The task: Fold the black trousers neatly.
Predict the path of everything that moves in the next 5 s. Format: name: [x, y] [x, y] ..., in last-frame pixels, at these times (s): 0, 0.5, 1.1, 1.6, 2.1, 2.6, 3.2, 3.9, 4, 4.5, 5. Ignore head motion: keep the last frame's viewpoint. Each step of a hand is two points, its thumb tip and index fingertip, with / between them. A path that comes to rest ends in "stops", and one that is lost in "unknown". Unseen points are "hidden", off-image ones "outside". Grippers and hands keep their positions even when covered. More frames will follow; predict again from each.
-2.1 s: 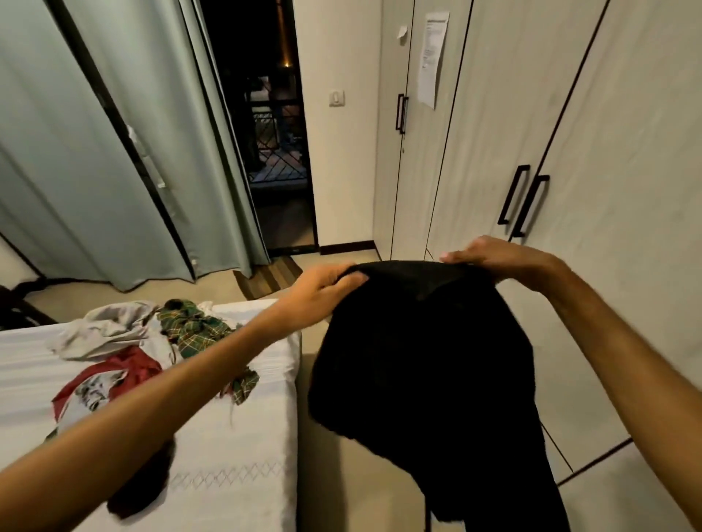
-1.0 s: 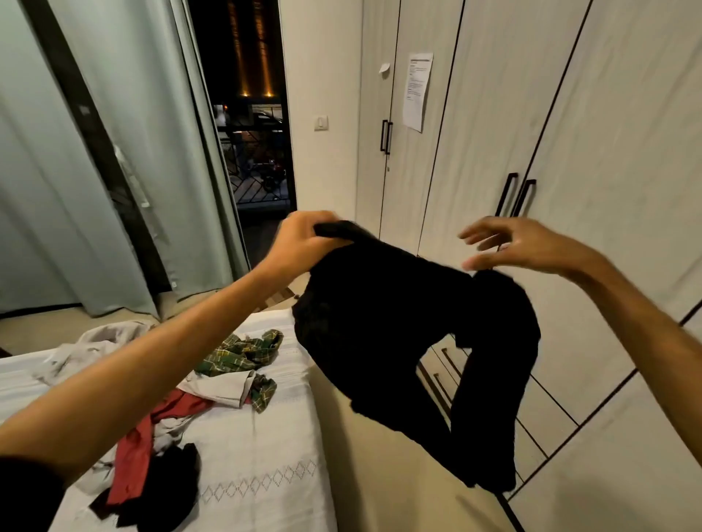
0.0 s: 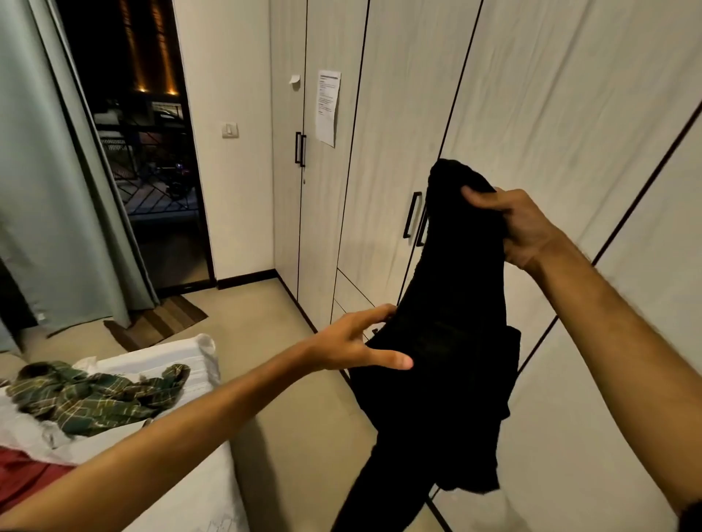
black trousers: [450, 351] [423, 320] [343, 326] [306, 364] [290, 358] [337, 348] [347, 342] [311, 354] [300, 341] [280, 326] [272, 370]
left hand: [397, 355]/[411, 310] [342, 332]/[350, 303] [373, 427]/[382, 398] [257, 365]/[246, 374] [226, 314]/[215, 317] [289, 393]/[301, 396] [295, 401]/[306, 394] [295, 279]/[289, 276] [287, 271]/[282, 268] [235, 274]/[226, 268] [230, 286]/[224, 280]
right hand: [459, 191]/[438, 191] [482, 183]/[467, 175] [392, 207]/[381, 203] [394, 250]/[409, 261] [381, 271]/[381, 273] [382, 294]/[376, 293] [344, 267]/[337, 274] [297, 235]/[296, 226] [308, 239]/[305, 235] [354, 284]/[347, 283] [329, 336]/[320, 347]

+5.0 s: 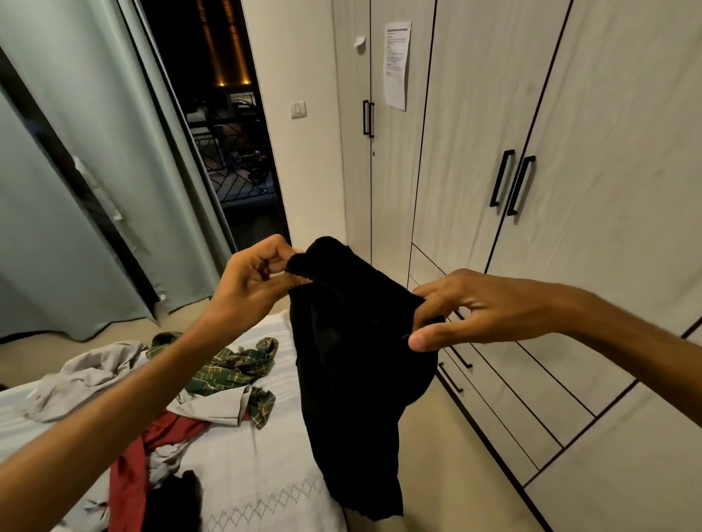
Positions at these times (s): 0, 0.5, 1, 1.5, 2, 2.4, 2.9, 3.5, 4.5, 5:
black trousers: [356, 367] [354, 396] [344, 401] [349, 398] [374, 353] [404, 292] [397, 246] [293, 391] outside outside
left hand: [308, 276]/[303, 270] [303, 297]/[300, 289] [296, 309]/[292, 310] [307, 323]/[300, 317] [332, 269]/[336, 267] [365, 400]/[403, 444] [355, 359]/[371, 362] [234, 452]/[241, 454] outside outside
right hand: [418, 333]/[408, 344] [417, 342]/[408, 372] [398, 372]/[415, 370] [409, 341]/[415, 358] [333, 236]/[348, 231] [382, 165]/[399, 156] [393, 141]/[407, 116] [260, 223]/[263, 217] outside outside/[296, 519]

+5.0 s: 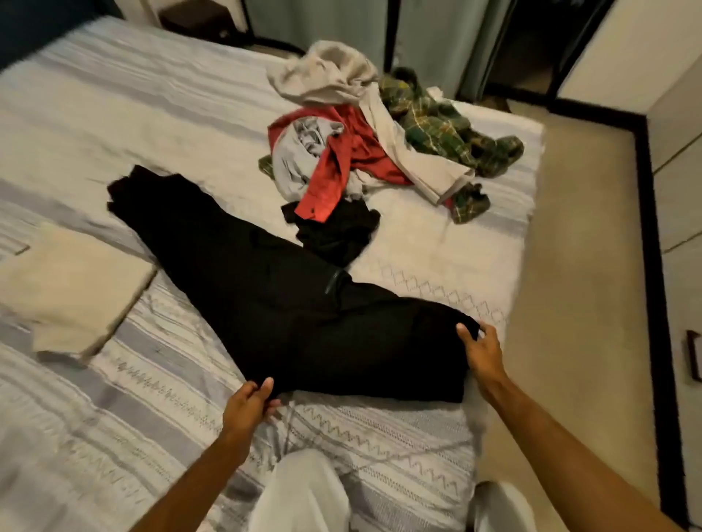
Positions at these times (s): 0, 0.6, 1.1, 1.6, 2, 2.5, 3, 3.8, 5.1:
black trousers: [291, 313] [291, 322] [514, 253] hidden outside outside hidden outside [267, 296]
left hand: [273, 384]/[269, 398] [270, 391]/[274, 399] [464, 309]/[462, 320] outside outside outside/[678, 222] outside outside [252, 347]/[252, 366]
right hand: [457, 329]/[470, 327] [450, 352]/[456, 365] outside unknown

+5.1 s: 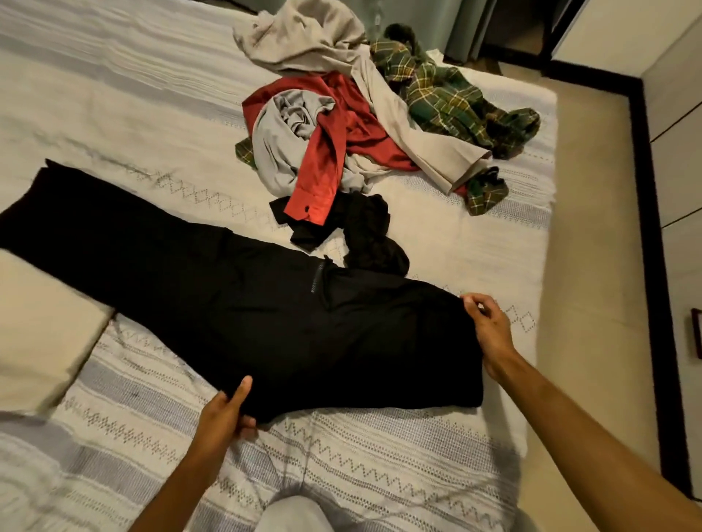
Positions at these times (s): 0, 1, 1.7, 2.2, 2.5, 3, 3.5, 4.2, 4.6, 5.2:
black trousers: [263, 318] [261, 314] [177, 258] [166, 251] [164, 252] [193, 272] [313, 342] [347, 338] stops
left hand: [252, 382]/[253, 402] [179, 298]/[175, 297] [67, 253]/[72, 259] [58, 243]/[55, 251] [53, 242]/[50, 252] [48, 249]/[12, 242] [232, 355]/[244, 339] [178, 333]/[151, 313] [170, 337]/[182, 316] [179, 325]/[186, 318]
right hand: [465, 299]/[462, 298] [288, 264]/[288, 243] [130, 208]/[124, 197] [115, 184]/[125, 189] [92, 187]/[102, 179] [72, 177]/[60, 167] [325, 274]/[304, 264] [351, 326]/[352, 336] [364, 323]/[369, 350] [373, 299]/[376, 323]

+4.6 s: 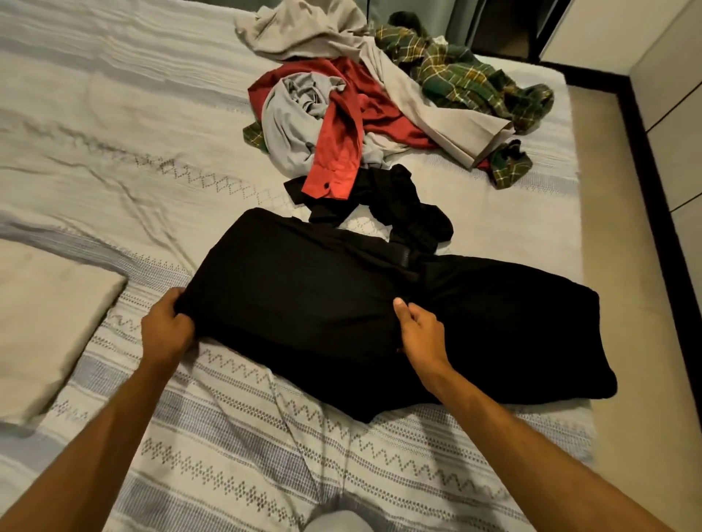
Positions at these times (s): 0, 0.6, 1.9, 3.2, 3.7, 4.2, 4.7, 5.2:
black trousers: [378, 318] [382, 323] [377, 304] [523, 326] [388, 317] [366, 325] [357, 326] [370, 322]
left hand: [181, 324]/[193, 303] [189, 315]/[197, 307] [243, 218]/[242, 218] [566, 226]/[546, 230] [187, 258]/[179, 271] [309, 363]/[261, 295] [142, 321]/[151, 308] [146, 334]/[152, 322]
right hand: [399, 300]/[407, 330] [407, 273]/[412, 300] [365, 343]/[385, 312] [399, 381]/[412, 356] [354, 334]/[394, 322] [348, 264]/[339, 274] [328, 255]/[326, 266] [283, 236]/[298, 211]

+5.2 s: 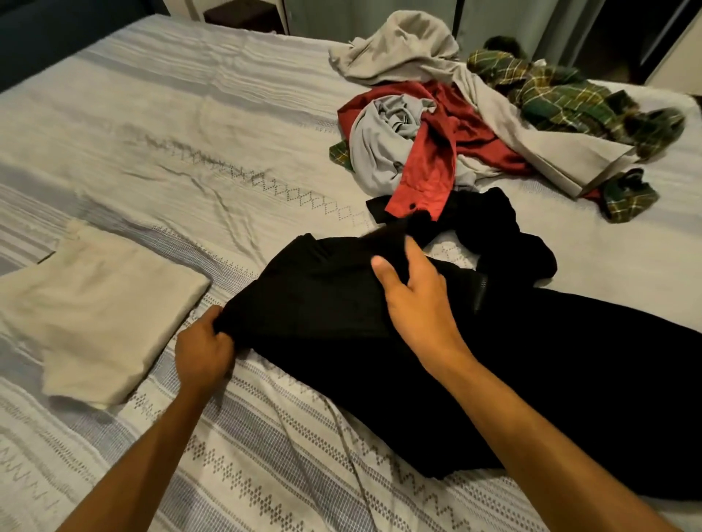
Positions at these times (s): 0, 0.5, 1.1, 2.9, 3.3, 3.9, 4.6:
black trousers: [461, 362] [458, 356] [420, 352] hidden hidden [554, 388] [577, 315]
left hand: [223, 340]/[230, 327] [226, 337]/[222, 334] [238, 295]/[241, 304] unknown
right hand: [378, 254]/[393, 229] [408, 336]/[426, 324] [412, 334]/[424, 322] unknown

